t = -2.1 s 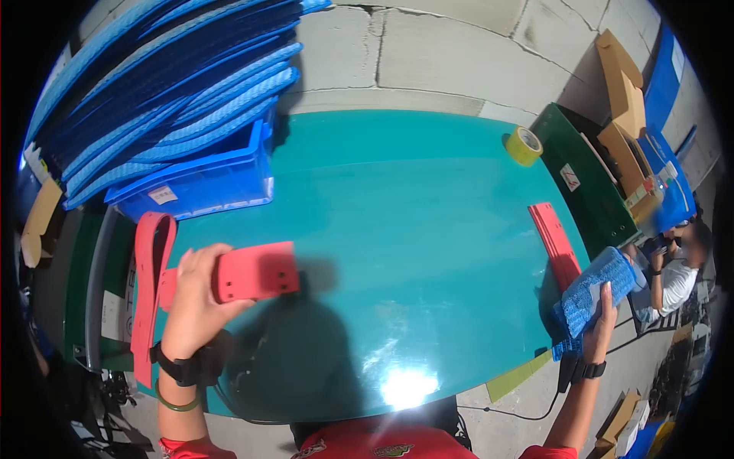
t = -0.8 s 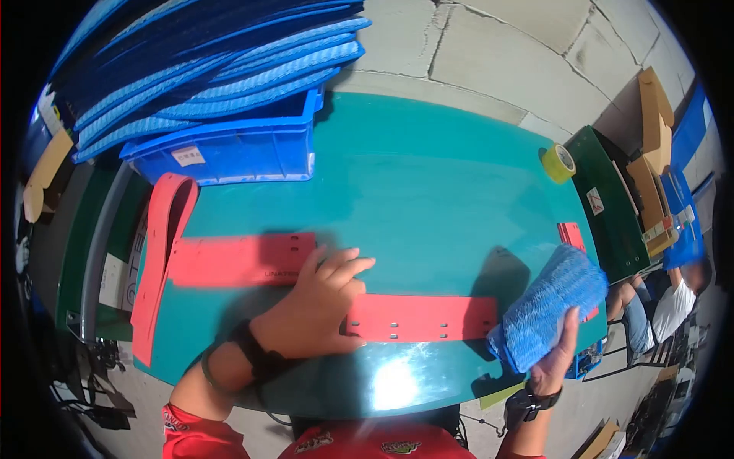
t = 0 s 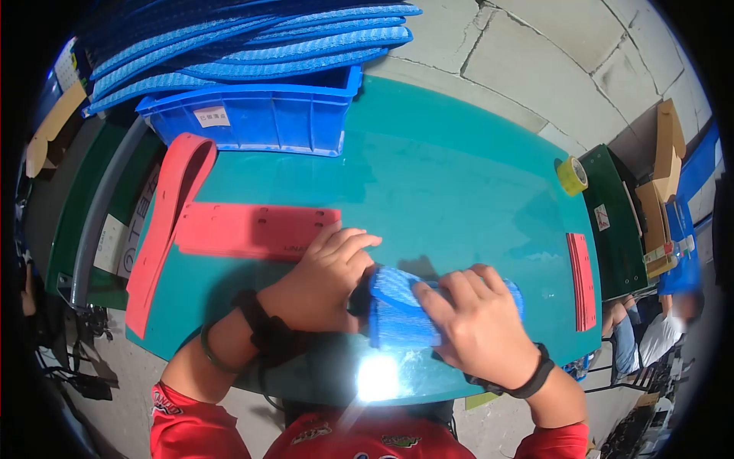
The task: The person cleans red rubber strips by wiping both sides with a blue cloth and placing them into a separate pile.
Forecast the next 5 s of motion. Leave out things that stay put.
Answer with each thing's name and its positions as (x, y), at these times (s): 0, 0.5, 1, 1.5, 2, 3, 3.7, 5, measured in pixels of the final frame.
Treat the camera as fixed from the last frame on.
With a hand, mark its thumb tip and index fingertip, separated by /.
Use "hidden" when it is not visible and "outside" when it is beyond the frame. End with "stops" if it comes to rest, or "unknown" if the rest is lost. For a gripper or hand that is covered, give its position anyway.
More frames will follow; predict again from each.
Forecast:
rolled blue cloth: (436, 308) (427, 290) (433, 295) (529, 312) (539, 316) (539, 308) (471, 309) (542, 333)
red rubber strip: hidden hidden hidden (434, 305) (439, 305) (443, 306) (411, 302) (446, 304)
right hand: (436, 321)/(420, 284) (438, 315)/(419, 265) (449, 328)/(434, 273) (534, 334)/(534, 288) (542, 332)/(545, 297) (547, 325)/(548, 288) (490, 335)/(485, 276) (575, 329)/(540, 309)

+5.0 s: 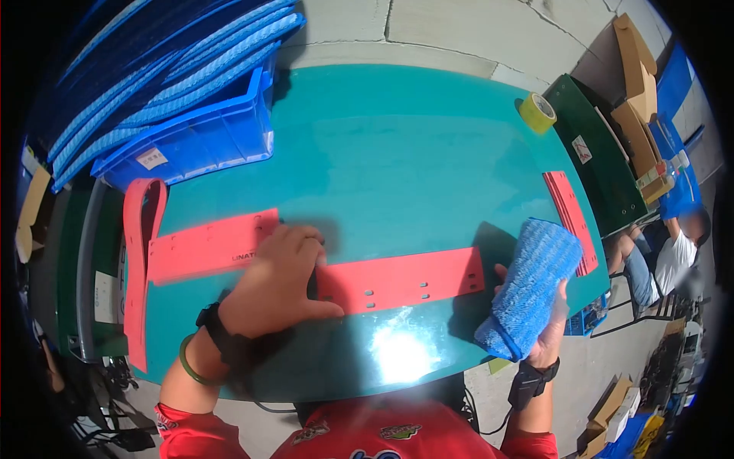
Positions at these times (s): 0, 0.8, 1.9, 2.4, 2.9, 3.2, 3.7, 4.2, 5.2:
rolled blue cloth: (531, 289) (528, 289) (533, 300) (540, 283) (486, 269) (382, 289) (467, 280) (462, 271) (494, 284)
red rubber strip: (401, 280) (412, 294) (416, 296) (413, 289) (401, 286) (399, 286) (397, 286) (401, 286) (403, 287)
left hand: (336, 312)/(317, 259) (333, 290)/(346, 281) (330, 344)/(341, 306) (334, 324)/(335, 273) (327, 320)/(332, 267) (327, 315)/(328, 267) (328, 321)/(327, 268) stops
right hand: (568, 278)/(524, 262) (570, 291)/(512, 258) (574, 304)/(538, 262) (580, 288)/(539, 249) (481, 312)/(514, 231) (405, 303)/(364, 267) (486, 302)/(461, 251) (484, 301)/(461, 244) (516, 307)/(502, 255)

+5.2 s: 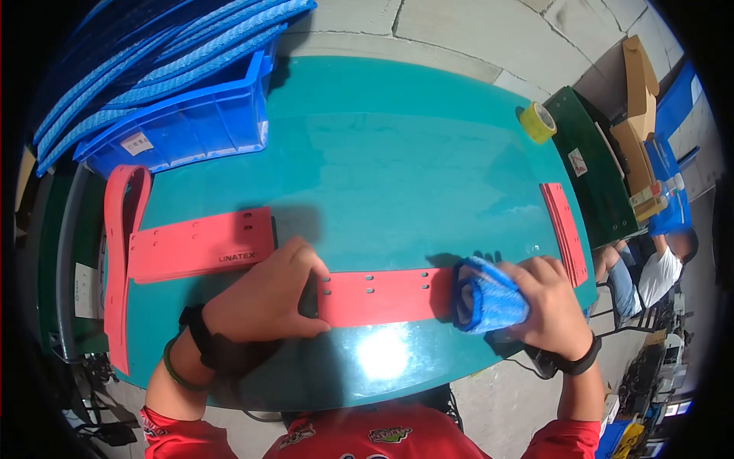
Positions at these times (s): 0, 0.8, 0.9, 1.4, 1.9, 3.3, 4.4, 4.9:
rolled blue cloth: (493, 296) (406, 247) (377, 252) (539, 252) (443, 288) (503, 297) (631, 251) (603, 285)
red rubber strip: (401, 296) (404, 307) (406, 307) (403, 296) (382, 300) (407, 293) (608, 209) (591, 229)
left hand: (320, 330)/(322, 276) (328, 303)/(320, 275) (330, 299)/(319, 270) (328, 300)/(311, 271) (326, 336)/(331, 274) (331, 323)/(343, 265) (333, 319)/(342, 267) (328, 316)/(339, 273)
right hand: (513, 319)/(503, 268) (438, 284)/(405, 205) (416, 290)/(382, 222) (547, 288)/(539, 228) (470, 319)/(449, 247) (526, 305)/(498, 274) (653, 261)/(640, 237) (624, 279)/(605, 266)

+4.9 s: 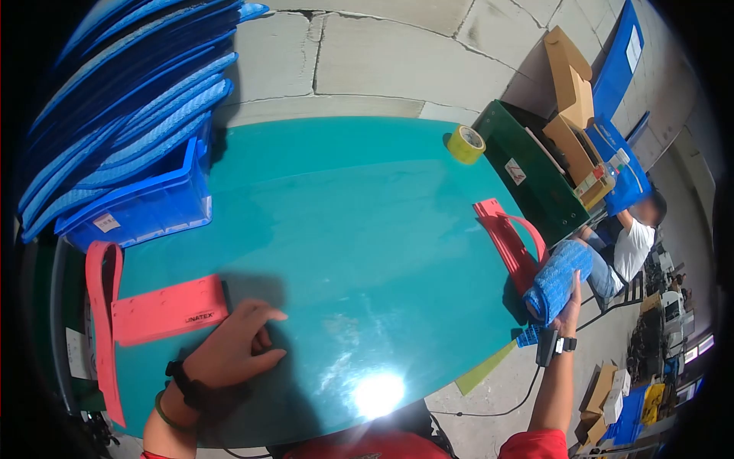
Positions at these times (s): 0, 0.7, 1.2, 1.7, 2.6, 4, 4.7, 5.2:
rolled blue cloth: (559, 281) (555, 280) (566, 255) (570, 229) (539, 273) (363, 333) (309, 322) (326, 325)
red rubber strip: (532, 233) (513, 241) (530, 218) (542, 196) (506, 239) stops
red rubber strip: (170, 309) (170, 309) (170, 309) (172, 308) (307, 331) (323, 329) (273, 337) (277, 337)
left hand: (278, 359)/(281, 322) (206, 338)/(197, 303) (198, 355)/(175, 289) (189, 341)/(168, 287) (343, 351)/(330, 298) (270, 364)/(261, 317) stops
right hand: (578, 270)/(557, 264) (573, 265)/(556, 263) (587, 250)/(570, 241) (595, 231)/(575, 214) (551, 261)/(541, 258) (376, 370)/(378, 303) (339, 351)/(286, 303) (352, 351)/(303, 304)

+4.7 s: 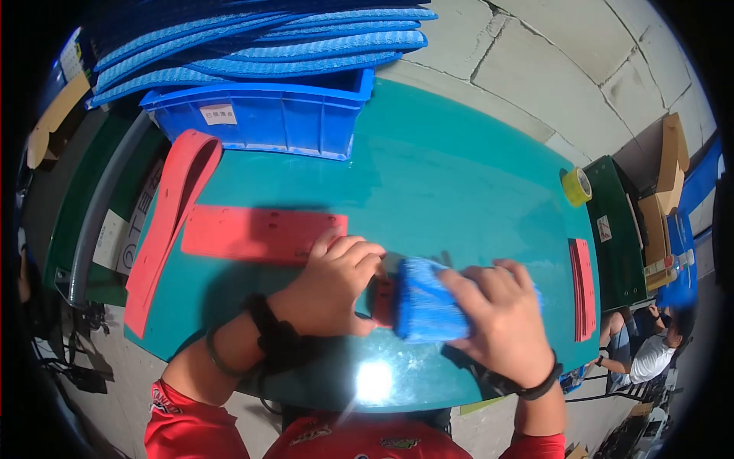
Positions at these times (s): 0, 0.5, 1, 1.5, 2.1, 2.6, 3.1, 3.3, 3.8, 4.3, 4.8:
rolled blue cloth: (450, 301) (458, 309) (503, 316) (524, 325) (531, 320) (540, 322) (529, 335) (533, 334) (545, 328) (563, 341) (539, 342)
red rubber strip: (388, 302) (397, 304) (457, 313) (471, 314) (469, 313) (468, 312) (468, 313) stops
right hand: (457, 337)/(443, 277) (464, 340)/(452, 282) (493, 347)/(508, 290) (512, 350)/(529, 299) (523, 350)/(543, 301) (531, 348)/(548, 303) (530, 354)/(546, 313) (529, 354)/(546, 314) (533, 354)/(557, 311) (596, 335)/(570, 314) (571, 346)/(547, 321)

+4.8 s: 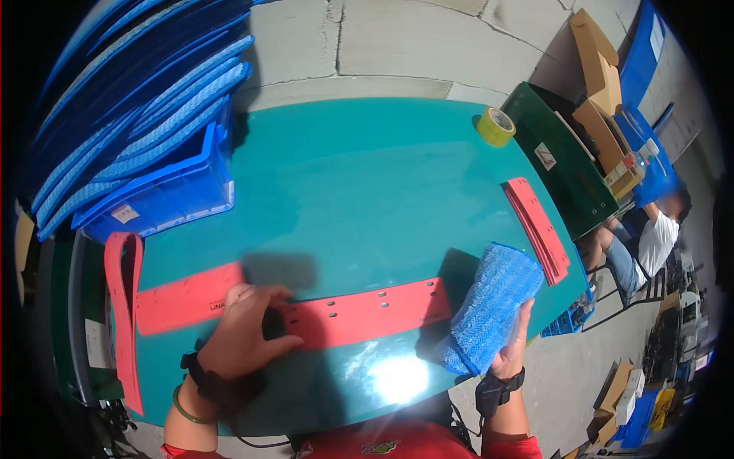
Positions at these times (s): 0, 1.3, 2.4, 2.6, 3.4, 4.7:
rolled blue cloth: (493, 308) (478, 334) (486, 335) (488, 320) (352, 341) (422, 316)
red rubber strip: (369, 313) (362, 332) (371, 330) (368, 326) (294, 340) (358, 329)
left hand: (295, 344)/(284, 298) (293, 359)/(292, 340) (303, 367)/(301, 323) (301, 367)/(295, 312) (300, 366)/(289, 317) (298, 365)/(289, 318)
right hand: (532, 301)/(496, 282) (513, 343)/(482, 316) (528, 335)/(478, 312) (527, 321)/(491, 290) (387, 365)/(332, 335) (447, 328)/(406, 292)

